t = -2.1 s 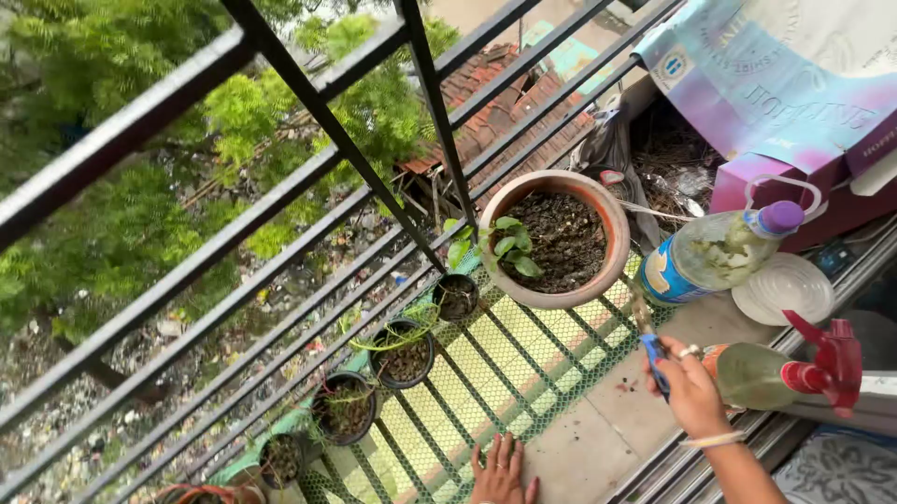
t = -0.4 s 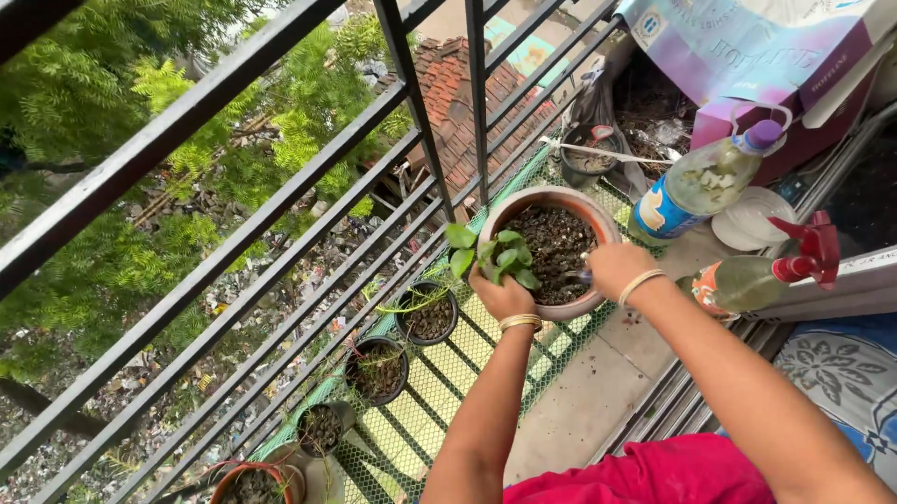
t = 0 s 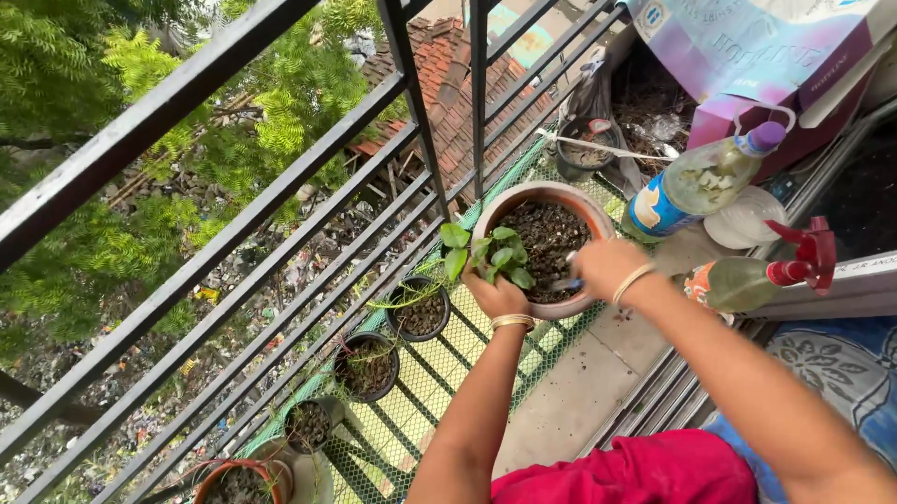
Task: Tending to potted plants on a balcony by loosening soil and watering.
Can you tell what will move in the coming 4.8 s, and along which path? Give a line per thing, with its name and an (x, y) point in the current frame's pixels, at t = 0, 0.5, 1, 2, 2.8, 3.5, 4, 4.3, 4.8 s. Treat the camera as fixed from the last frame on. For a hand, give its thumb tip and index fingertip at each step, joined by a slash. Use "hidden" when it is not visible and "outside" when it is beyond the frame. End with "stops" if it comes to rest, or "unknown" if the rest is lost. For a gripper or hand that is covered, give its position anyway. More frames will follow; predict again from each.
blue-handled pliers: (569, 283) (552, 282) (583, 271) (564, 225) (553, 211) (539, 212) (550, 218) (611, 266) (541, 276)
left hand: (494, 275)/(472, 259) (489, 272)/(471, 260) (491, 273)/(472, 259) (491, 271)/(472, 257) (495, 270)/(471, 255) (493, 270)/(471, 255) (491, 270)/(469, 254) (500, 261)/(482, 237) (528, 218)/(531, 200)
right hand: (583, 288)/(576, 279) (555, 285)/(557, 278) (585, 270)/(599, 258) (572, 232)/(578, 225) (568, 209)/(559, 206) (565, 208)/(555, 207) (557, 223)/(558, 215) (623, 275)/(621, 262) (544, 290)/(540, 276)

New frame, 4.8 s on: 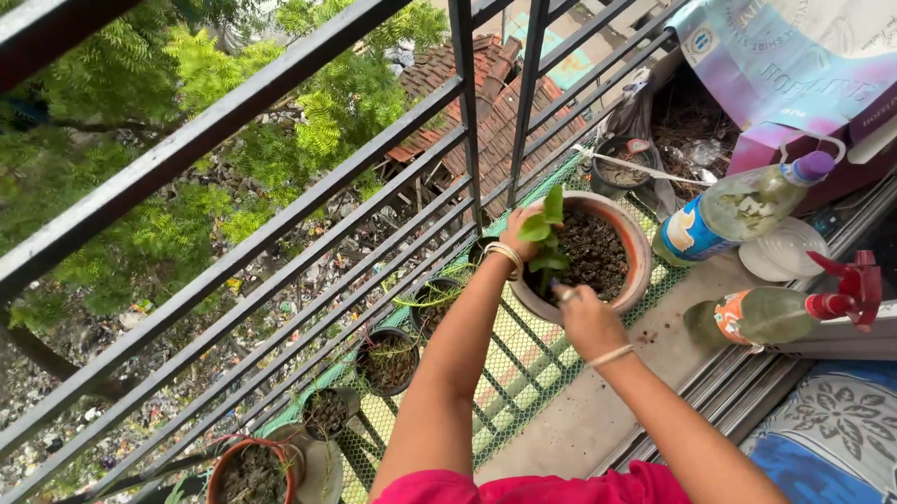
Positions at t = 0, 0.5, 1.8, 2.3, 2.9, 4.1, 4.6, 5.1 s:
blue-handled pliers: (559, 290) (586, 290) (603, 291) (632, 278) (637, 268) (592, 222) (583, 227) (589, 241)
left hand: (549, 235)/(553, 218) (538, 209)/(548, 207) (538, 211)/(542, 191) (533, 207)/(538, 187) (538, 208)/(540, 188) (521, 214)/(530, 197) (516, 219)/(520, 197) (519, 212)/(523, 196)
right hand: (562, 304)/(558, 290) (606, 306)/(594, 293) (614, 297)/(604, 285) (649, 303)/(641, 283) (645, 293)/(635, 270) (604, 225)/(598, 218) (600, 237)/(591, 224) (610, 245)/(601, 235)

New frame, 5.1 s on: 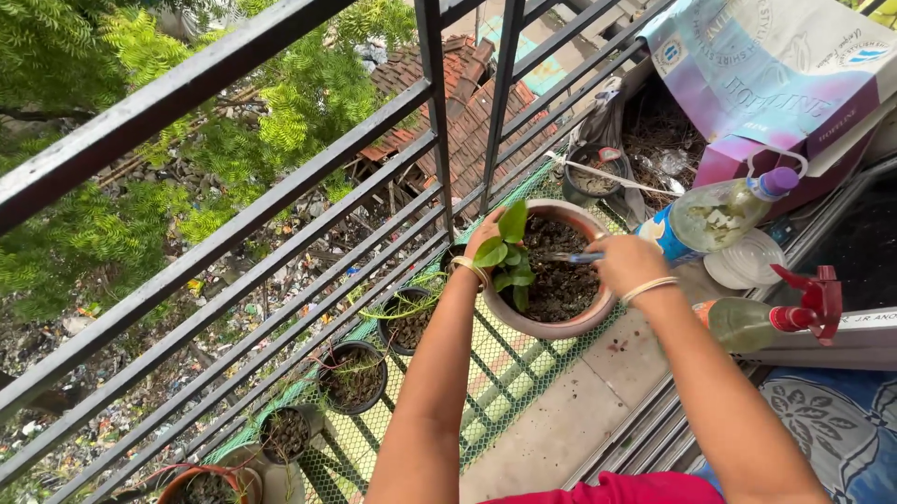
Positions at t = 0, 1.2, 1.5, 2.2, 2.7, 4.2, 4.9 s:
blue-handled pliers: (577, 258) (596, 256) (603, 275) (603, 291) (601, 305) (597, 288) (620, 294)
left hand: (506, 223)/(510, 205) (512, 227)/(509, 208) (520, 233)/(510, 203) (522, 226)/(524, 216) (523, 223)/(526, 215) (520, 231)/(521, 223) (520, 226)/(518, 203)
right hand: (599, 263)/(590, 251) (612, 257)/(628, 264) (616, 273)/(622, 275) (620, 290)/(622, 286) (616, 298)/(621, 292) (604, 280)/(623, 277) (637, 305)/(640, 295)

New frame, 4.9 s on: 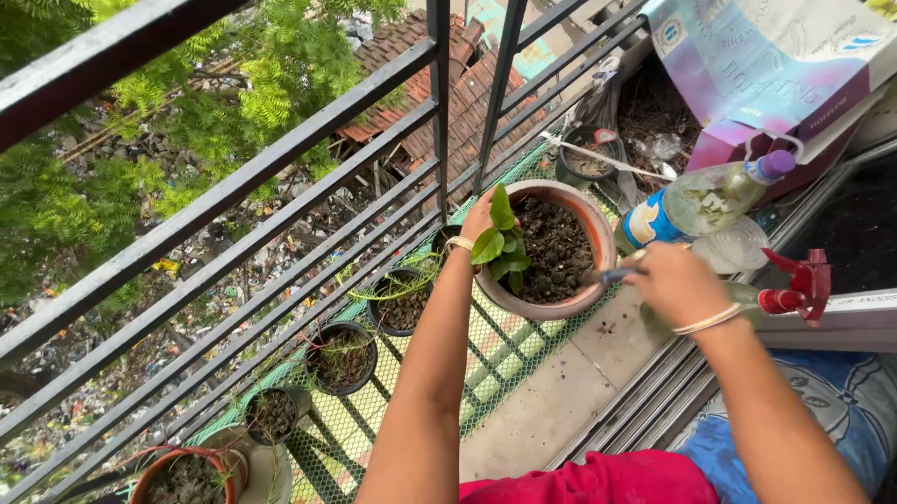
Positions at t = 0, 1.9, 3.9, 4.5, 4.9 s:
blue-handled pliers: (608, 276) hidden (751, 428) (568, 359) (428, 423)
left hand: (508, 210)/(506, 187) (487, 315)/(471, 313) (472, 397)/(461, 362) (481, 503)/(458, 423) outside/(450, 432)

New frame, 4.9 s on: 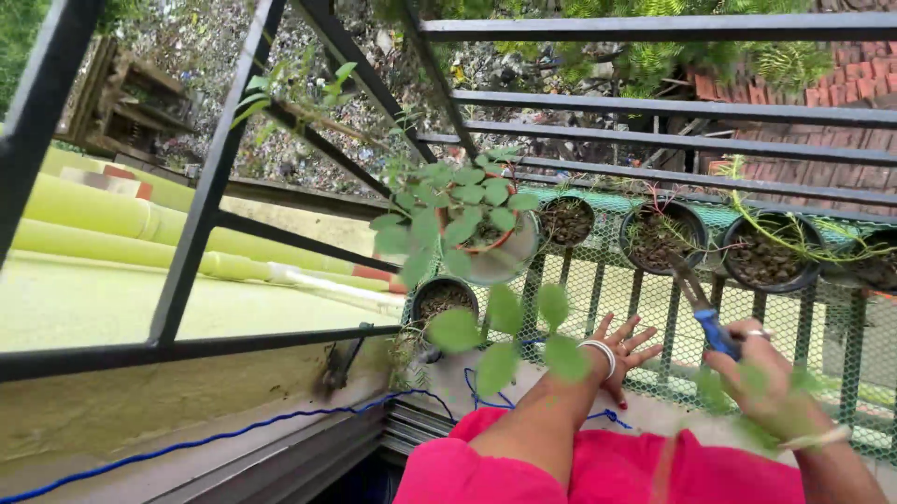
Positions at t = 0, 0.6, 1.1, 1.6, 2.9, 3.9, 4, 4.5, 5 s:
blue-handled pliers: (708, 319) (548, 292) (465, 236) (442, 227) (446, 232) (464, 239) (462, 241) (484, 283) (623, 359)
left hand: (617, 410)/(659, 347) (452, 180)/(447, 143) (392, 130)/(401, 102) (391, 138)/(385, 110) (376, 144)/(375, 117) (373, 139)/(374, 114) (373, 142)/(376, 116) (378, 151)/(379, 121) (407, 175)/(411, 161)
right hand: (705, 353)/(719, 343) (577, 305)/(585, 290) (498, 249)/(508, 240) (487, 234)/(482, 233) (497, 252)/(497, 240) (508, 260)/(507, 242) (509, 267)/(506, 246) (546, 304)/(545, 280) (662, 391)/(672, 369)

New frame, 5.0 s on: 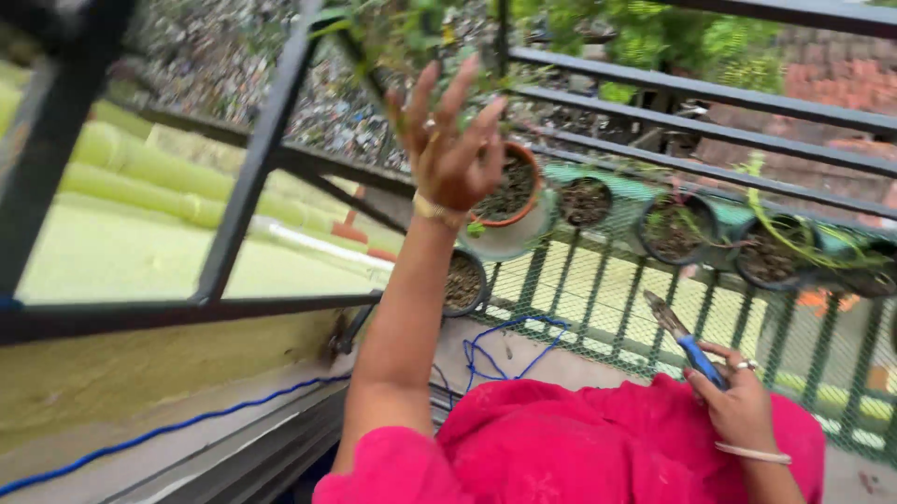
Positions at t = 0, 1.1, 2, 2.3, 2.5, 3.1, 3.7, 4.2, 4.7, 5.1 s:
blue-handled pliers: (685, 340) (641, 301) outside stops
plastic bottle with blue label: hidden outside outside outside outside outside outside outside outside (862, 484)
purple bottle cap: hidden outside outside outside outside hidden hidden (833, 380) stops
left hand: (490, 120)/(505, 102) (620, 294)/(603, 288) outside outside outside outside (818, 381)/(819, 367) outside outside outside
right hand: (691, 370)/(700, 349) outside outside outside outside outside outside (835, 469)/(889, 470) outside/(835, 493) outside/(807, 469)

